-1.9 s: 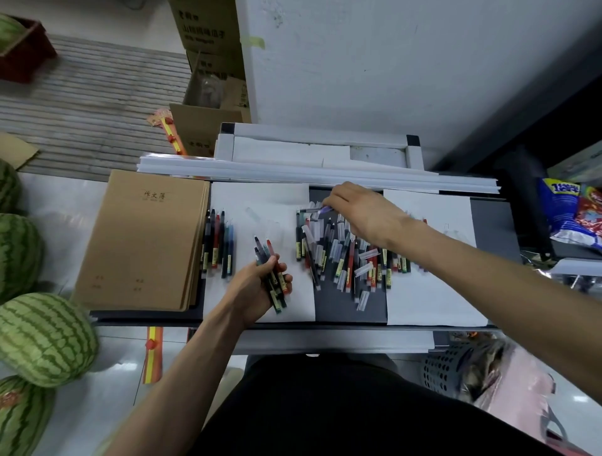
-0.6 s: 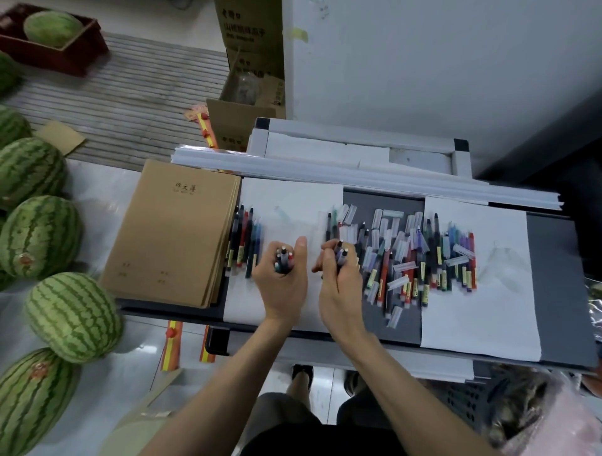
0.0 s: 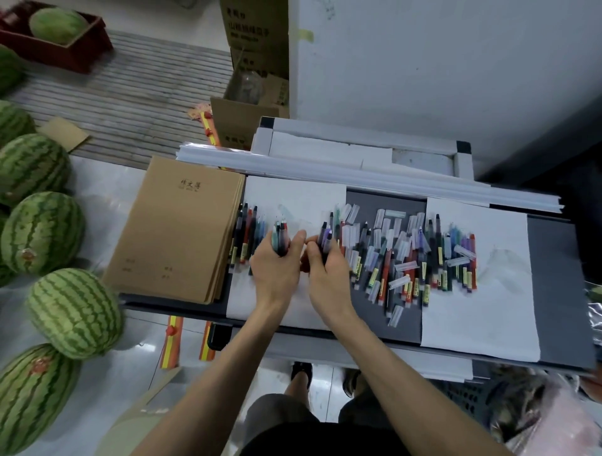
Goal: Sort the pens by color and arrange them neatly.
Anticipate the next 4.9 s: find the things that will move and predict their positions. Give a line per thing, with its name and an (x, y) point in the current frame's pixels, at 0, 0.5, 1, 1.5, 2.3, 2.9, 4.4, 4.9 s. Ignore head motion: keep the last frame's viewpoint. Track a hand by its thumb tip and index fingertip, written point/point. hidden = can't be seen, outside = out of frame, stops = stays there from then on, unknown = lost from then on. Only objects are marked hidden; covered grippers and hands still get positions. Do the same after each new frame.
bunch of black, teal and red pens: (280, 240) (271, 231) (267, 238) (270, 245) stops
bunch of purple and dark pens: (325, 239) (287, 231) (283, 240) (290, 236) stops
handful of clear pen caps: hidden hidden hidden hidden (296, 182) (282, 228) hidden hidden
left hand: (299, 233)/(288, 255) (275, 242)/(267, 240) (262, 250)/(259, 227) (273, 219)/(275, 208) (296, 180)/(295, 177) (289, 218)/(295, 222) (298, 205)/(289, 224) (292, 217)/(287, 229)
right hand: (312, 243)/(306, 248) (289, 245)/(288, 243) (296, 243)/(298, 246) (321, 236)/(312, 238) (318, 225)/(323, 215) (311, 230)/(314, 220) (322, 213)/(332, 230) (345, 209)/(340, 220)

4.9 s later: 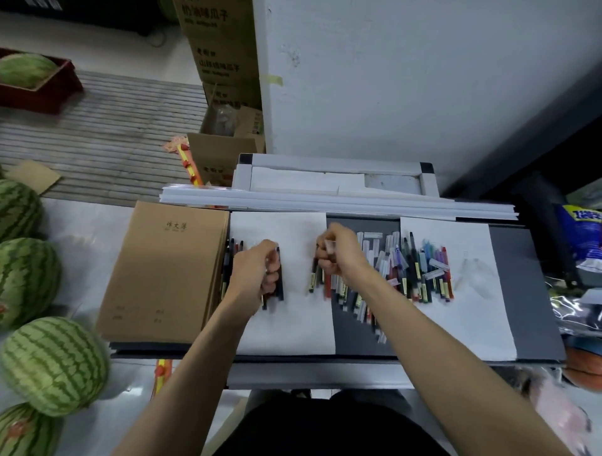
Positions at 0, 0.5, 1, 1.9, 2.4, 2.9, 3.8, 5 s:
handful of clear pen caps: hidden hidden hidden hidden hidden (291, 269) hidden (519, 271)
handful of clear pen caps: (330, 247) hidden hidden hidden hidden hidden (421, 297) (520, 270)
left hand: (277, 249)/(274, 262) (336, 227)/(322, 233) (337, 230)/(329, 237) (340, 254)/(318, 264) (330, 253)/(321, 269) (288, 256)/(291, 267) (322, 264)/(317, 262) (481, 277)/(493, 280)
right hand: (326, 237)/(322, 248) (383, 241)/(395, 259) (356, 237)/(373, 227) (366, 243)/(376, 268) (351, 251)/(350, 262) (334, 253)/(347, 258) (402, 280)/(402, 292) (506, 262)/(498, 282)

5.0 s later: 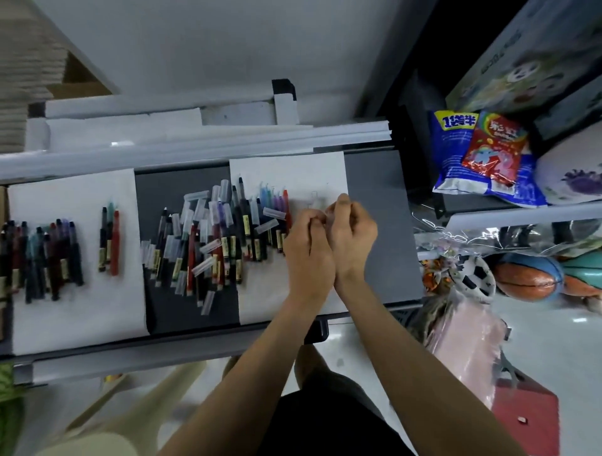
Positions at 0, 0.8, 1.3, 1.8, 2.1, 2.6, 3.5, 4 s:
handful of clear pen caps: (320, 214) (324, 230) (315, 219) stops
handful of clear pen caps: (329, 212) (333, 228) (328, 224) stops
bunch of blue, purple and red pens: (276, 214) (276, 214) (276, 214) (276, 214) (276, 214) (275, 206) (289, 216) (249, 232)
left hand: (313, 223)/(328, 224) (318, 228)/(326, 211) (292, 230)/(297, 219) (237, 245)/(239, 232) (206, 260)/(207, 246) (215, 247)/(220, 237) (211, 241)/(222, 237) (259, 220)/(267, 229)
right hand: (345, 200)/(335, 226) (355, 205)/(338, 213) (345, 210)/(325, 215) (298, 237)/(300, 226) (276, 245)/(295, 244) (270, 240)/(288, 232) (271, 241)/(293, 250) (242, 258)/(249, 267)

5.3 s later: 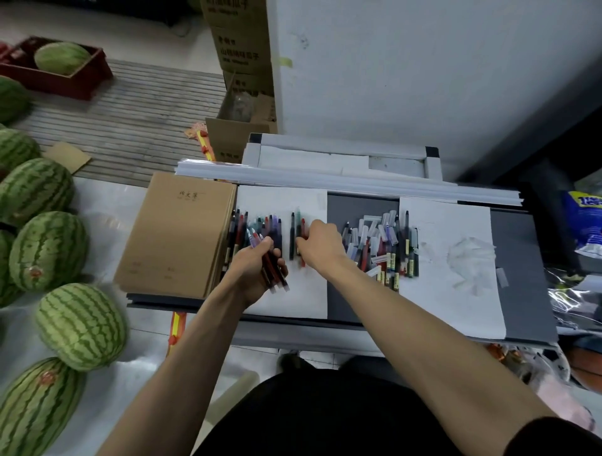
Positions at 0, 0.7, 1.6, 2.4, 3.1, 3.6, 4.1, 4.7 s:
bunch of blue, purple and red pens: (269, 263) (310, 267) (341, 265) (342, 270) (343, 273) (355, 261) (340, 254) (308, 258)
bunch of black and pink pens: (408, 244) (408, 244) (417, 238) (404, 230) (428, 224) (430, 247) (393, 263) (350, 252)
left hand: (270, 241)/(275, 247) (320, 252)/(319, 254) (353, 251)/(352, 256) (352, 255)/(351, 260) (353, 257)/(352, 263) (376, 251)/(361, 265) (358, 241)/(340, 262) (318, 241)/(321, 270)
right hand: (303, 240)/(310, 246) (355, 267)/(356, 273) (410, 251)/(426, 255) (409, 254)/(424, 239) (424, 242)/(433, 247) (422, 249)/(415, 252) (385, 257)/(379, 264) (340, 256)/(341, 259)

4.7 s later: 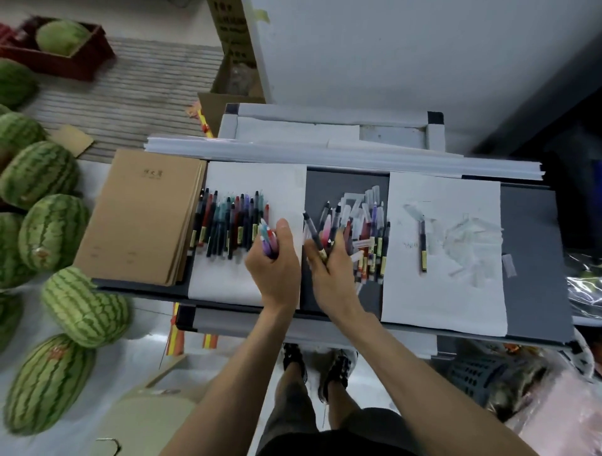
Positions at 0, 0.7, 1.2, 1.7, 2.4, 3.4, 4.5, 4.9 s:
bunch of blue, purple and red pens: (269, 243) (277, 262) (276, 247) (249, 210) (247, 214) (259, 221) stops
bunch of black and pink pens: (322, 235) (323, 260) (316, 245) (286, 209) (268, 218) (277, 222) stops
left hand: (282, 222)/(284, 255) (282, 242)/(282, 272) (281, 233)/(282, 262) (258, 213)/(253, 225) (248, 220)/(242, 210) (262, 231)/(263, 220) (324, 248)/(314, 233) (326, 244)/(315, 231)
right hand: (309, 240)/(314, 243) (308, 241)/(314, 262) (300, 232)/(310, 251) (273, 208)/(282, 218) (275, 222)/(281, 212) (306, 239)/(312, 223) (372, 253)/(392, 257) (377, 252)/(390, 256)

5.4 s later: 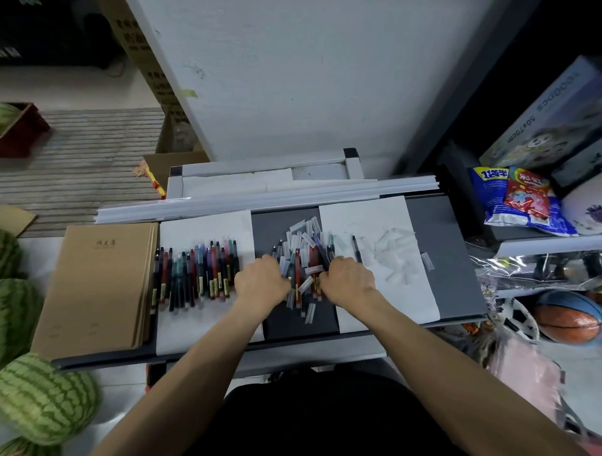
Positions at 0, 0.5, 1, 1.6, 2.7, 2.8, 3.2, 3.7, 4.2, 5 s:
black pen with yellow label: (357, 250) (357, 250) (357, 253) (371, 275) hidden hidden hidden hidden hidden hidden
bunch of black and green pens: (326, 252) (338, 252) (347, 261) (363, 266) (359, 240) (355, 241) (353, 244) (354, 237) (336, 262) (331, 259)
bunch of gray and black pens: (277, 254) (271, 251) (279, 257) (287, 253) (287, 262) (283, 260) (278, 266) (288, 260) (290, 264) (278, 260)
left hand: (281, 277)/(270, 272) (275, 269)/(269, 282) (277, 261)/(282, 270) (291, 244)/(297, 261) (290, 272)/(294, 276) (288, 270)/(290, 278) (283, 275)/(280, 285) (288, 270)/(282, 277) (297, 277)/(286, 287) (284, 268)/(283, 277)
right hand: (328, 269)/(336, 273) (346, 268)/(352, 274) (352, 277)/(364, 282) (372, 281)/(364, 277) (360, 253)/(364, 254) (362, 255)/(364, 255) (358, 254)/(368, 254) (356, 242)/(365, 252) (325, 272)/(339, 281) (325, 270)/(333, 281)

